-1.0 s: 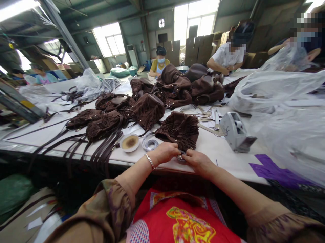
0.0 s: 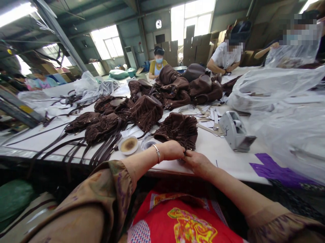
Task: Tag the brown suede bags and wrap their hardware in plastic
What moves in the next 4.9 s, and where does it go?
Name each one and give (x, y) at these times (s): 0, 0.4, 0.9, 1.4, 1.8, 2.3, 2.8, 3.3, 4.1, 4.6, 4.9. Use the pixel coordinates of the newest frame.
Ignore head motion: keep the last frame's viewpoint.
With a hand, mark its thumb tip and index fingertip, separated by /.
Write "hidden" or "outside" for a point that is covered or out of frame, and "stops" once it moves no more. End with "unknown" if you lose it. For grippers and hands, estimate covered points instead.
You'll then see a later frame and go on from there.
coiled strap wrapped in plastic: (183, 159) (181, 159) (181, 158) (174, 161) (176, 160) (176, 155) stops
small cardboard strip: hidden hidden hidden hidden hidden hidden hidden hidden (202, 126) (207, 144) (207, 142)
left hand: (179, 155)/(176, 158) (181, 165)/(180, 159) (185, 164)/(181, 162) (178, 169)/(176, 165) (177, 166)/(177, 166) (177, 159)/(177, 161) stops
right hand: (184, 162)/(182, 160) (184, 162)/(185, 162) (185, 163)/(184, 162) (178, 166)/(180, 167) (181, 159)/(177, 155) (186, 145)/(182, 142) (207, 128)/(205, 129) (203, 128)/(206, 129) (213, 124)/(212, 124) (209, 151)/(207, 151) (206, 146)/(207, 144)

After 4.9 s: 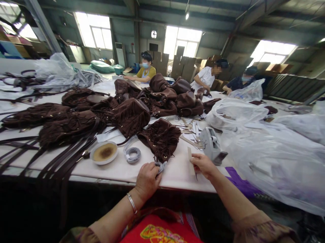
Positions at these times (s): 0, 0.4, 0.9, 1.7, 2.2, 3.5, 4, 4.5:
coiled strap wrapped in plastic: (160, 167) (160, 166) (161, 167) (161, 160) (161, 162) (156, 168) (156, 167) (153, 169)
small cardboard strip: (190, 155) (190, 148) (191, 162) (169, 170) (166, 172) (156, 178) (158, 175) hidden
left hand: (160, 172)/(160, 173) (160, 172)/(160, 173) (159, 173)/(160, 173) (162, 160)/(160, 165) (162, 163)/(159, 166) (157, 171)/(155, 175) (156, 169)/(155, 173) (155, 172)/(156, 179)
right hand: (190, 159)/(189, 156) (189, 156)/(187, 151) (190, 158)/(188, 157) (172, 173)/(173, 178) (169, 177)/(169, 180) (156, 173)/(159, 177) (162, 178)/(156, 175) (158, 168)/(156, 173)

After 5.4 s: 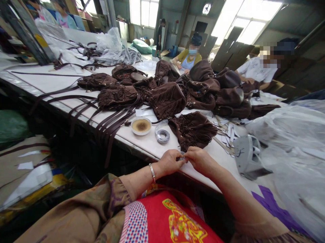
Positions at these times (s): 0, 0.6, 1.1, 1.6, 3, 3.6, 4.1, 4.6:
piece of clear tape: hidden hidden hidden hidden hidden (271, 172) (265, 175) (192, 158)
left hand: (185, 161)/(184, 162) (185, 162)/(184, 162) (184, 161)/(183, 162) (183, 158)/(185, 156) (187, 156)/(183, 155) (187, 156)/(183, 155) (184, 157)/(183, 156) (185, 161)/(185, 161)
right hand: (188, 157)/(185, 162) (187, 159)/(188, 165) (187, 159)/(186, 162) (186, 157)/(186, 161) (285, 155)/(278, 164) (276, 171)/(272, 174) (263, 178)/(263, 182) (195, 159)/(195, 166)

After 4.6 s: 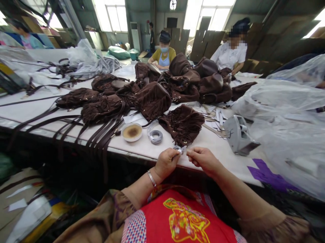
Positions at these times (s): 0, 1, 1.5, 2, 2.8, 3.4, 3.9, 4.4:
coiled strap wrapped in plastic: (178, 150) (179, 152) (178, 150) (176, 148) (176, 149) (176, 152) (176, 155) (175, 156)
left hand: (179, 156)/(180, 156) (179, 160)/(180, 161) (176, 154)/(178, 153) (178, 147)/(175, 146) (178, 148)/(174, 147) (180, 161)/(178, 148) (175, 162)/(177, 152) (178, 131)/(174, 130)
right hand: (187, 151)/(190, 158) (177, 152)/(184, 157) (177, 152)/(182, 158) (179, 147)/(181, 153) (178, 150)/(175, 146) (182, 155)/(178, 147) (185, 161)/(179, 153) (196, 147)/(196, 142)

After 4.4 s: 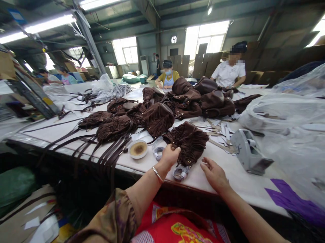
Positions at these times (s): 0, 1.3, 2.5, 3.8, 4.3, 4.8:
brown fringed suede bag: (187, 142) (191, 141) (196, 146) (194, 142) (193, 143) (191, 142)
left hand: (181, 148)/(178, 146) (189, 156)/(191, 158) (194, 161)/(196, 167) unknown
right hand: (202, 164)/(202, 158) (194, 173)/(187, 166) (186, 169)/(188, 174) (191, 164)/(194, 175) (190, 166)/(193, 175) (203, 167)/(201, 155)

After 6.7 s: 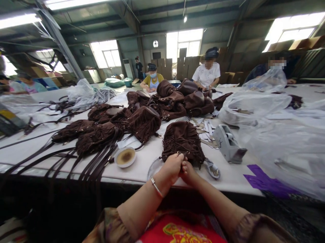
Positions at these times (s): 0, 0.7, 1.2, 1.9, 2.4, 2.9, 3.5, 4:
brown fringed suede bag: (182, 142) (186, 143) (189, 144) (189, 142) (188, 143) (183, 145) stops
small translucent white wrapping sheet: hidden hidden hidden hidden outside (194, 174) (190, 182) (187, 173)
left hand: (187, 155)/(187, 160) (189, 163)/(191, 168) (189, 163)/(190, 166) (190, 163)/(191, 165) (190, 164)/(191, 165) (186, 163)/(186, 171) (184, 168)/(183, 172) (184, 173)/(183, 165)
right hand: (179, 162)/(179, 165) (182, 171)/(181, 178) outside/(314, 212) outside outside (198, 171)/(199, 171) (192, 177)/(191, 177) (188, 167)/(186, 164)

